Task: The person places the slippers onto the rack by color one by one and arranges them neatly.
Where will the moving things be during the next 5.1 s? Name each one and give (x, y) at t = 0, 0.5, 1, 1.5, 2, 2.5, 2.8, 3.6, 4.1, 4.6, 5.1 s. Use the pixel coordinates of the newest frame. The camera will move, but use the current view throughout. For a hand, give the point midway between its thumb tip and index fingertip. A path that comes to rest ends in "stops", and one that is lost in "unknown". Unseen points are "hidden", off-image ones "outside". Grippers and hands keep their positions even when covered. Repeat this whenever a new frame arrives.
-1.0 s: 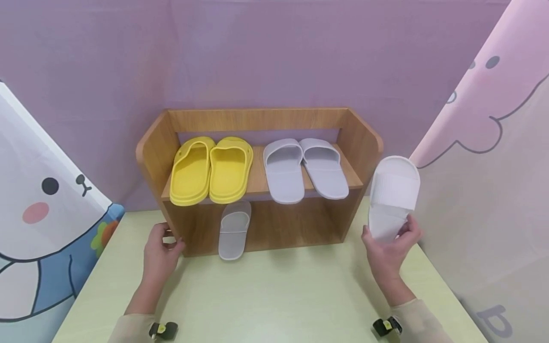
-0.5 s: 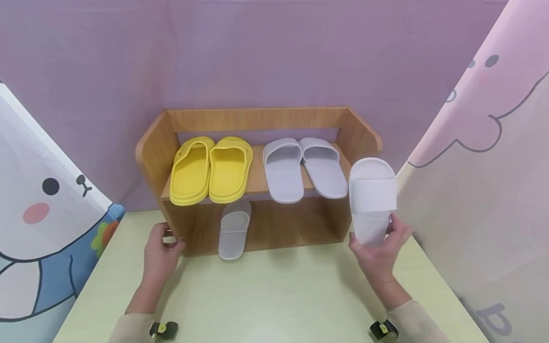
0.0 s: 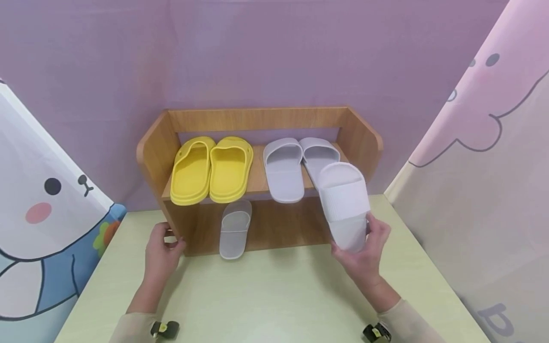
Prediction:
white slipper: (345, 207) (317, 215) (287, 227) (269, 237) (267, 235) (269, 227) (273, 222) (269, 218) (267, 220) (264, 224) (262, 224)
right hand: (349, 228) (327, 236) (303, 244) (290, 254) (283, 251) (279, 242) (281, 235) (274, 233) (270, 233) (266, 243) (259, 242)

